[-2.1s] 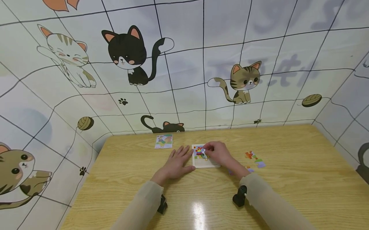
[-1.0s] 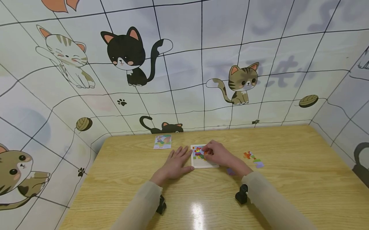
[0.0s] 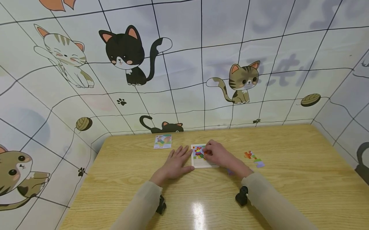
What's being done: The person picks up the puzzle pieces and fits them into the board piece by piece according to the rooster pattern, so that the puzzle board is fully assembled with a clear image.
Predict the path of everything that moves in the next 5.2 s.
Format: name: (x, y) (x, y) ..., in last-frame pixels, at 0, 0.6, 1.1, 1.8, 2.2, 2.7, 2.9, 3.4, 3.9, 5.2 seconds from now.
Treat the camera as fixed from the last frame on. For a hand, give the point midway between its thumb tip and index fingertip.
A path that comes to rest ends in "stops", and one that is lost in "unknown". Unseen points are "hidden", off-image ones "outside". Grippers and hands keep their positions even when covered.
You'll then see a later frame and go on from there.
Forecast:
orange puzzle piece: (249, 155) (249, 155) (249, 155) (249, 154) (249, 154) (249, 154) (249, 153) (236, 149) (217, 151) (209, 154)
right hand: (206, 155) (219, 145) (247, 146) (250, 153) (249, 155) (251, 154) (250, 154) (237, 149) (220, 150) (212, 154)

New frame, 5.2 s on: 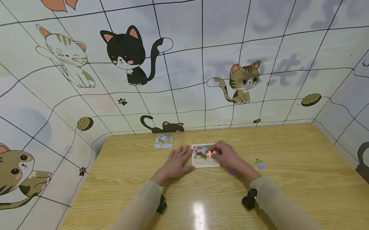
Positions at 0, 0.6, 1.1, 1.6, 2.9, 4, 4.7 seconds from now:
right hand: (213, 153) (213, 154) (213, 154) (213, 154) (221, 153) (233, 168) (233, 170)

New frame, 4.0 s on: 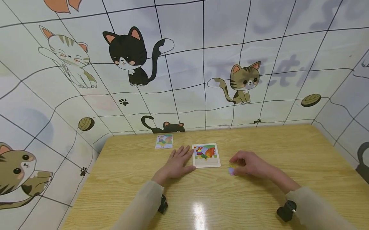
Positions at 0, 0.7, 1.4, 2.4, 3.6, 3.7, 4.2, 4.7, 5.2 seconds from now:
lavender corner puzzle piece: (232, 171) (232, 170) (231, 166) (216, 158) (199, 161) stops
right hand: (234, 168) (233, 170) (233, 164) (218, 157) (201, 159) stops

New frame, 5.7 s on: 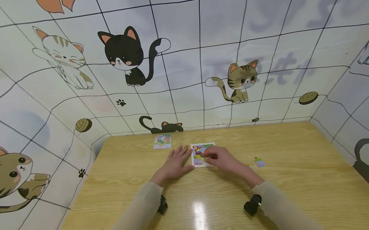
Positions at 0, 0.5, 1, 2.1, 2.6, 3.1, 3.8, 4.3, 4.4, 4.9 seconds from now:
yellow and lavender puzzle piece: (248, 167) (248, 167) (245, 168) (234, 166) (215, 157) (206, 160) (203, 160) stops
right hand: (207, 158) (236, 157) (246, 166) (235, 165) (218, 157) (210, 159) (207, 159) stops

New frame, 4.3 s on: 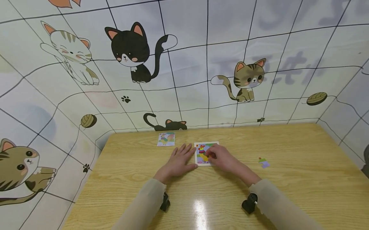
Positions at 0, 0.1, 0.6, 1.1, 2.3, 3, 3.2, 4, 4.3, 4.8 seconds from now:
green and lavender puzzle piece: (264, 163) (264, 163) (264, 163) (264, 163) hidden (264, 161) (264, 161) (265, 160) (262, 157) (246, 156)
right hand: (210, 158) (210, 158) (210, 159) (209, 161) (245, 155) (265, 159) (265, 160) (264, 160) (262, 157) (249, 153)

